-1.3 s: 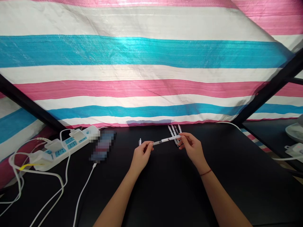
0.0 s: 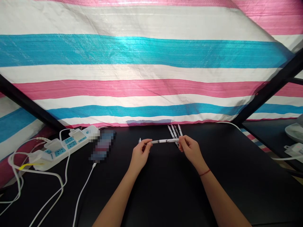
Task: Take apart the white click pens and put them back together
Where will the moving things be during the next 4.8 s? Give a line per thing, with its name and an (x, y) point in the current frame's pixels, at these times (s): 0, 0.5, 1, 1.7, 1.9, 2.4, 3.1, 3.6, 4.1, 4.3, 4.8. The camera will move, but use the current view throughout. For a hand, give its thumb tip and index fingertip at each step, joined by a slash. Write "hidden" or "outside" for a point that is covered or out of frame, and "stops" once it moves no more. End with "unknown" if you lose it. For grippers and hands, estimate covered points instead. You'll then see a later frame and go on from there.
white click pen: (164, 141) (163, 140) (163, 140) (163, 140) (162, 141) (162, 144) (170, 150) (171, 153) stops
left hand: (151, 143)/(152, 141) (150, 143)/(151, 140) (149, 142)/(151, 140) (149, 142)/(151, 140) (149, 142)/(151, 140) (149, 142)/(151, 142) (169, 158)/(173, 154) (171, 160)/(174, 157) (172, 160)/(174, 160) stops
right hand: (180, 137)/(179, 143) (179, 138)/(178, 137) (179, 138)/(178, 137) (176, 141)/(175, 138) (175, 142)/(173, 144) (174, 145)/(171, 143) (172, 144)/(173, 135) (171, 146)/(171, 138) stops

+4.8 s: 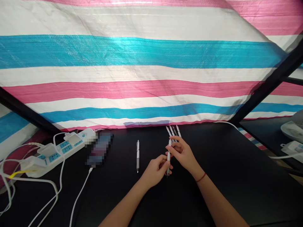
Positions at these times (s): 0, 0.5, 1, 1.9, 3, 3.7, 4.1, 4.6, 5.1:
white click pen: (169, 156) (169, 156) (169, 157) (169, 157) (169, 157) (157, 147) (182, 134) stops
white click pen: (138, 156) (138, 156) (138, 156) (138, 156) (138, 156) (138, 156) (138, 156) (140, 152) (154, 152)
left hand: (171, 162)/(172, 163) (171, 163)/(172, 163) (171, 162)/(172, 163) (170, 163)/(172, 163) (171, 163)/(172, 162) (162, 152)/(163, 151) (153, 149)/(155, 144) (142, 148)/(140, 145) (154, 152)/(157, 149)
right hand: (169, 148)/(169, 140) (169, 148)/(170, 140) (169, 148)/(170, 140) (169, 147)/(170, 139) (169, 148)/(170, 140) (163, 157)/(161, 158) (182, 140)/(182, 142) (185, 137)/(184, 141) (160, 150)/(158, 147)

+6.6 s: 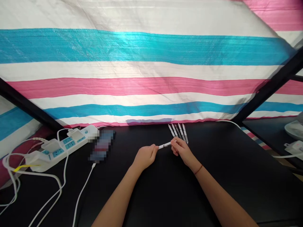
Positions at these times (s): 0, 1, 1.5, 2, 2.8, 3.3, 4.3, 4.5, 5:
white click pen: (163, 146) (165, 145) (164, 143) (165, 141) (166, 142) (166, 141) (167, 137) (173, 134) (173, 133)
left hand: (157, 146)/(156, 153) (153, 143)/(154, 144) (152, 141)/(154, 140) (151, 140)/(153, 140) (151, 140)/(153, 141) (150, 140)/(152, 140) (146, 137)/(148, 136) (144, 136)/(146, 135) (145, 137)/(145, 134)
right hand: (171, 140)/(175, 146) (173, 139)/(172, 140) (176, 137)/(180, 146) (176, 137)/(177, 145) (176, 137)/(177, 143) (176, 136)/(176, 141) (181, 135)/(181, 135) (186, 132)/(186, 133) (186, 132)/(185, 133)

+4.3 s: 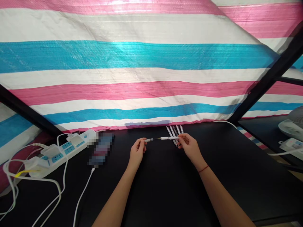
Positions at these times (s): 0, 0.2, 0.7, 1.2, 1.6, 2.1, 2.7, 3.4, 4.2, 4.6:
white click pen: (163, 138) (169, 135) (169, 134) (168, 134) (166, 135) (165, 138) (165, 137) (163, 141) stops
left hand: (144, 140)/(147, 139) (143, 139)/(145, 138) (144, 140)/(144, 137) (144, 140)/(145, 138) (145, 141)/(146, 139) (147, 141)/(148, 139) (147, 141)/(148, 140) (151, 143)/(152, 142) stops

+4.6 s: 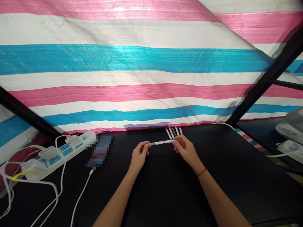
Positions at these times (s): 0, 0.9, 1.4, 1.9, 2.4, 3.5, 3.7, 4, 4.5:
white click pen: (161, 143) (161, 146) (161, 146) (168, 155) (168, 156) (169, 159) stops
left hand: (148, 145)/(150, 143) (149, 145)/(150, 144) (149, 145)/(152, 148) (170, 160)/(173, 161) (171, 162)/(172, 163) stops
right hand: (175, 141)/(175, 142) (170, 147)/(168, 146) (171, 145)/(170, 146) (168, 148)/(169, 139) (167, 149)/(167, 140) (167, 150)/(168, 142) (168, 148)/(168, 142) stops

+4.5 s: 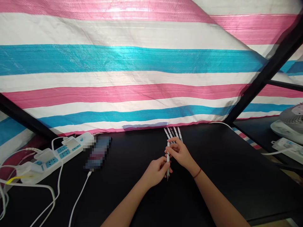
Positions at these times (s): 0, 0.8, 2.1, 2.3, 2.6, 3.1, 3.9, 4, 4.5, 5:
white click pen: (168, 160) (156, 146) (184, 137) stops
left hand: (170, 162)/(172, 165) (160, 151)/(160, 147) (148, 147)/(144, 157) (151, 147)/(150, 157) (156, 147)/(155, 157) stops
right hand: (167, 147)/(168, 142) (161, 157)/(162, 159) (159, 156)/(160, 158) (158, 156)/(160, 158) (157, 156)/(158, 157) (158, 157)/(158, 160) stops

